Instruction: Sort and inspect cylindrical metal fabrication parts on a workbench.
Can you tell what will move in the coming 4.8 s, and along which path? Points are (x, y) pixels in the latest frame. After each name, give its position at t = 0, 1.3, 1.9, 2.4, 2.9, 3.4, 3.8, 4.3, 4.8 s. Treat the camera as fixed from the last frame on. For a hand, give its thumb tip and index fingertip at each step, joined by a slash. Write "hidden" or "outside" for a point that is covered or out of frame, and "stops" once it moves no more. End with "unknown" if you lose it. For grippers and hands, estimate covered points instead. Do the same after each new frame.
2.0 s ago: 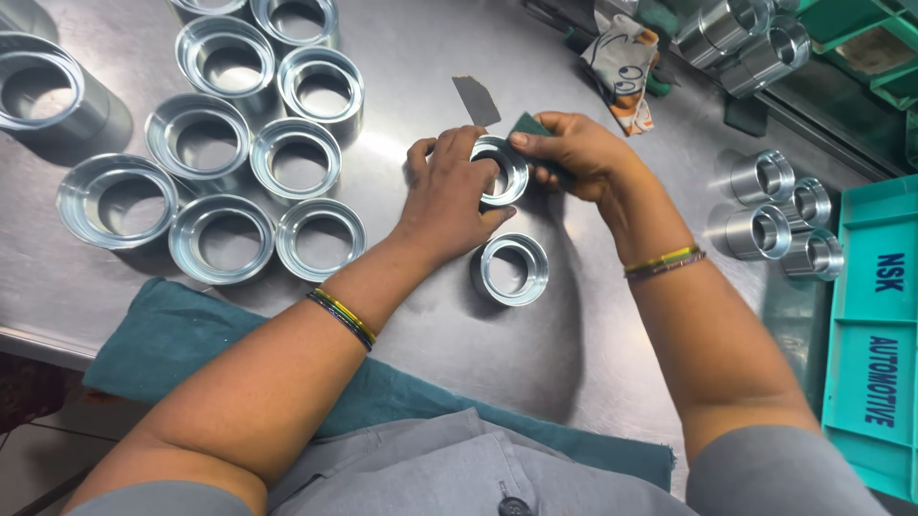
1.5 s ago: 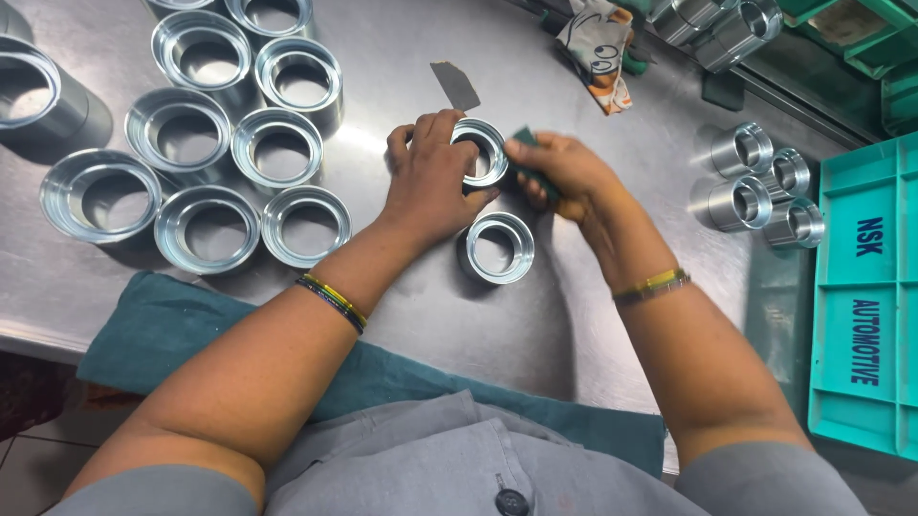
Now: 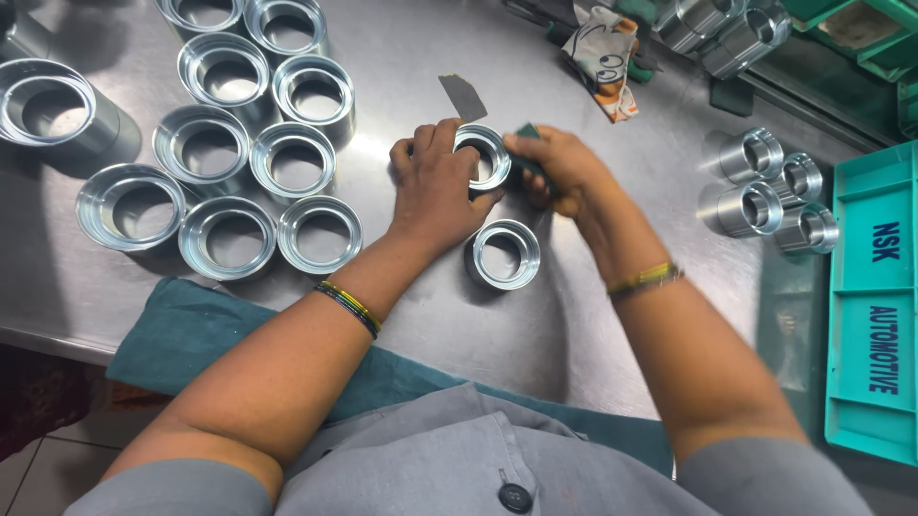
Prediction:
green abrasive pad: (528, 146) (500, 28) stops
orange and white patterned cloth: (605, 60) (599, 52) (529, 161) (540, 88) (550, 85) stops
shiny steel ring: (478, 158) (492, 160) (503, 165) (512, 164) (673, 161) (741, 159) stops
shiny steel ring: (505, 255) (505, 255) (505, 255) (505, 255) (505, 255) (526, 249) (508, 216) (509, 158) (508, 184)
left hand: (496, 200)/(473, 181) (494, 201)/(476, 185) (490, 203)/(474, 179) (496, 211)/(489, 133) (515, 198)/(505, 139) (530, 301)/(521, 270) (523, 259)/(517, 234) (517, 194)/(503, 138) (499, 228)/(523, 162)
right hand: (508, 136)/(512, 144) (582, 102)/(596, 73) (515, 198)/(507, 181) (583, 125)/(562, 95) (658, 188)/(659, 158) (592, 220)/(594, 181) (642, 164)/(673, 138) (499, 191)/(531, 117) (556, 145)/(513, 134)

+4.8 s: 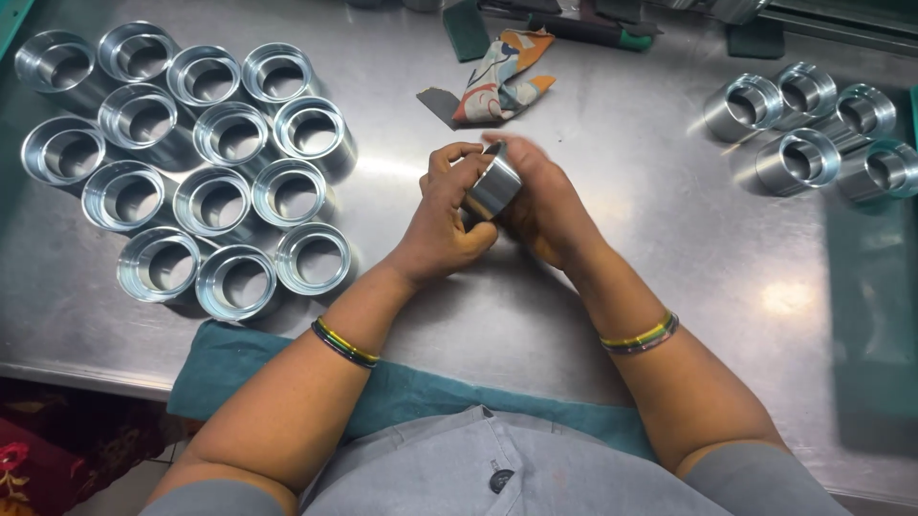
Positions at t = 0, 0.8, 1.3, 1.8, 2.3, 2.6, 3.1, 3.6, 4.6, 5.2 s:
orange and white patterned cloth: (503, 77) (503, 77) (513, 85) (496, 180) (472, 143) (551, 106) (591, 71) stops
shiny steel ring: (491, 186) (492, 176) (465, 162) (474, 186) (457, 189) (477, 167) (498, 176) (493, 162) (600, 193) (734, 175)
shiny steel ring: (310, 130) (310, 130) (310, 130) (310, 130) (310, 130) (310, 130) (310, 130) (310, 130) (310, 130) (463, 156)
left hand: (487, 230)/(499, 164) (513, 225)/(507, 161) (479, 192)/(467, 148) (500, 210)/(486, 170) (490, 209)/(489, 182) (484, 204)/(482, 149) (493, 221)/(509, 167) (493, 208)/(493, 147) (447, 143)/(385, 102) (482, 176)/(474, 152)
right hand: (522, 143)/(486, 138) (530, 142)/(467, 187) (507, 127)/(506, 112) (474, 152)/(481, 149) (444, 183)/(458, 180) (540, 59)/(552, 57) (505, 141)/(486, 142) (497, 167)/(494, 127) (577, 213)/(586, 210) (474, 187)/(494, 132)

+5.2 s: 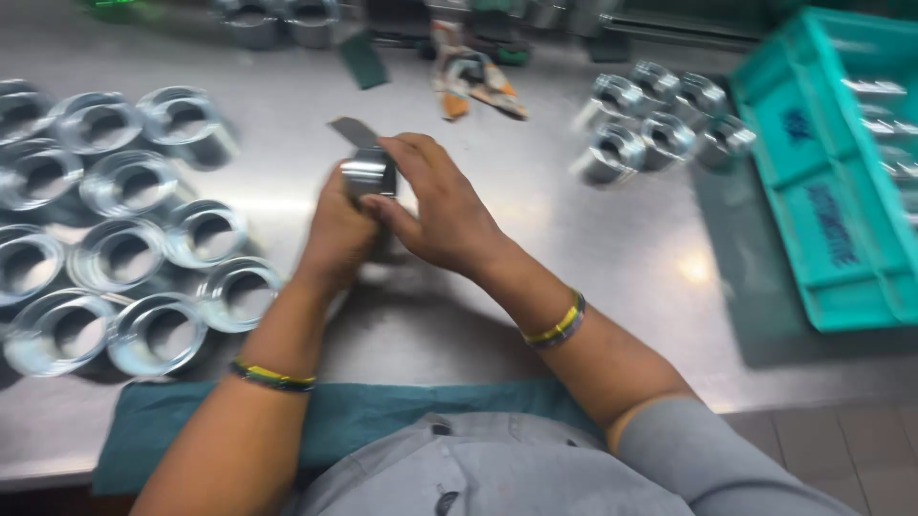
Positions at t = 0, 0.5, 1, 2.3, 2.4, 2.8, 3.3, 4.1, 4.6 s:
shiny steel ring: (369, 175) (407, 183) (404, 187) (612, 227) (648, 212) (714, 208) stops
shiny steel ring: (205, 235) (205, 235) (205, 235) (205, 235) (295, 198) (343, 189) (397, 170) (402, 172) (397, 207)
left hand: (391, 192)/(380, 169) (406, 233)/(398, 175) (405, 230)/(402, 169) (390, 209)/(347, 164) (393, 213)/(351, 156) (387, 201)/(364, 200) (403, 214)/(389, 157) (411, 215)/(397, 155) (339, 152)/(371, 182)
right hand: (380, 206)/(389, 149) (397, 172)/(393, 160) (409, 165)/(390, 164) (592, 250)/(603, 242) (628, 230)/(634, 225) (425, 182)/(431, 158) (410, 162)/(399, 155) (403, 163)/(399, 137) (416, 172)/(405, 192)

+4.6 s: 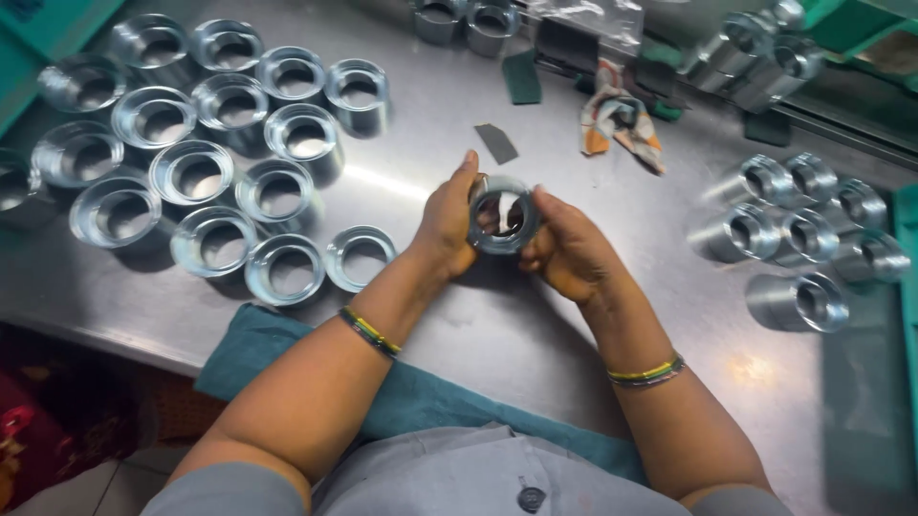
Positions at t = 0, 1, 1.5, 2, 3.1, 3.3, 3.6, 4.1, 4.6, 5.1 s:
shiny steel ring: (502, 218) (765, 312) stops
shiny steel ring: (360, 258) (360, 258) (360, 258) (360, 258) (360, 258) (360, 258) (360, 258) (360, 258) (494, 208) (559, 216)
shiny steel ring: (357, 87) (357, 87) (357, 87) (357, 87) (357, 87) (423, 99) (404, 112) (447, 156) stops
shiny steel ring: (301, 133) (301, 133) (301, 133) (301, 133) (301, 133) (336, 148) (390, 170) (452, 202) (413, 216) (413, 216)
shiny steel ring: (291, 75) (291, 75) (291, 75) (291, 75) (291, 75) (311, 95) (341, 126) (372, 170) stops
shiny steel ring: (274, 192) (274, 192) (274, 192) (274, 192) (274, 192) (393, 214) (378, 227) (390, 235) (356, 260) (356, 260)
left hand: (470, 153)/(490, 188) outside outside unknown
right hand: (541, 191)/(523, 207) outside outside outside (359, 197)/(355, 136) (370, 184)/(367, 142) (366, 197)/(371, 137) (549, 92)/(509, 121) (571, 139)/(540, 161) (578, 204)/(553, 184)

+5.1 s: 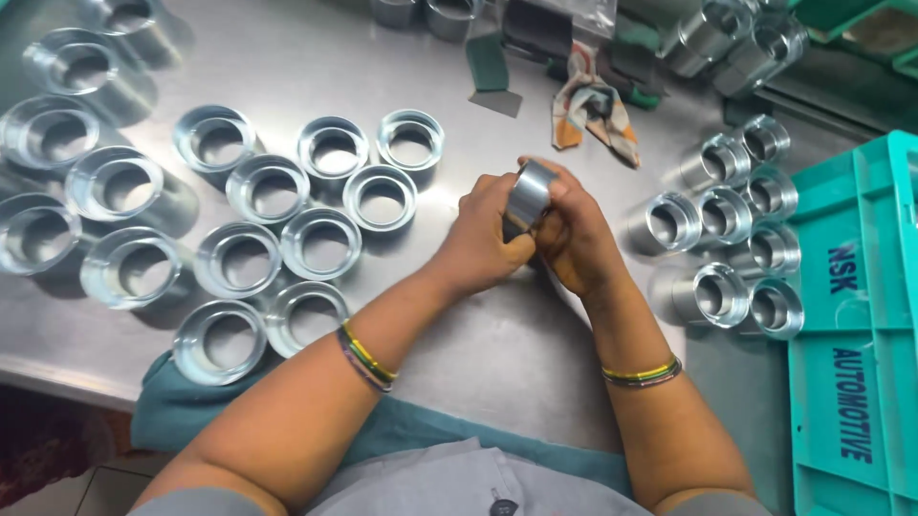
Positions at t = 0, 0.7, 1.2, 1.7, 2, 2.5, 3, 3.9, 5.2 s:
orange and white patterned cloth: (592, 112) (592, 112) (592, 112) (592, 112) (592, 112) (592, 112) (597, 90) (453, 171) (576, 87)
shiny steel ring: (528, 195) (534, 193) (533, 195) (542, 186) (659, 159) (680, 158) stops
shiny steel ring: (410, 139) (410, 139) (410, 139) (410, 139) (433, 141) (538, 189) (510, 177) (474, 192) (540, 197)
left hand: (524, 233)/(519, 171) (518, 243)/(537, 179) (515, 242)/(532, 181) (480, 159)/(466, 143) (449, 165)/(443, 153) (516, 224)/(534, 176) (525, 208)/(511, 181) (513, 218)/(516, 186) (525, 236)/(537, 176)
right hand: (548, 184)/(523, 166) (554, 178)/(538, 164) (542, 181)/(526, 160) (551, 201)/(553, 197) (639, 182)/(647, 175) (557, 161)/(539, 155) (598, 113)/(628, 73) (488, 150)/(483, 163) (564, 168)/(522, 167)

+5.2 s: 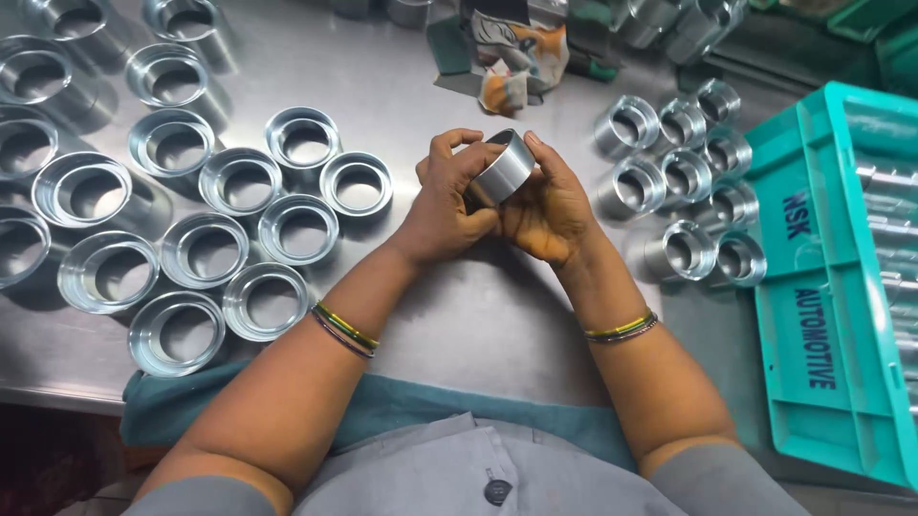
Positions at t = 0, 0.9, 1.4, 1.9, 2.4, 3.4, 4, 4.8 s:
shiny steel ring: (502, 169) (511, 164) (480, 178) (719, 141) (721, 130) stops
shiny steel ring: (356, 183) (356, 183) (356, 183) (435, 156) (502, 177) (485, 158) (663, 119) (666, 123)
shiny steel ring: (303, 139) (303, 139) (303, 139) (303, 139) (303, 139) (303, 139) (343, 127) (512, 183)
left hand: (495, 213)/(502, 151) (500, 206)/(499, 151) (432, 133)/(423, 158) (455, 183)/(434, 164) (494, 221)/(510, 160) (484, 167)/(489, 153) (424, 158)/(368, 135) (500, 221)/(517, 164)
right hand: (527, 141)/(487, 143) (514, 160)/(497, 137) (512, 166)/(497, 175) (662, 153)/(681, 133) (529, 143)/(495, 137) (518, 148)/(495, 149) (628, 145)/(644, 132) (529, 145)/(515, 149)

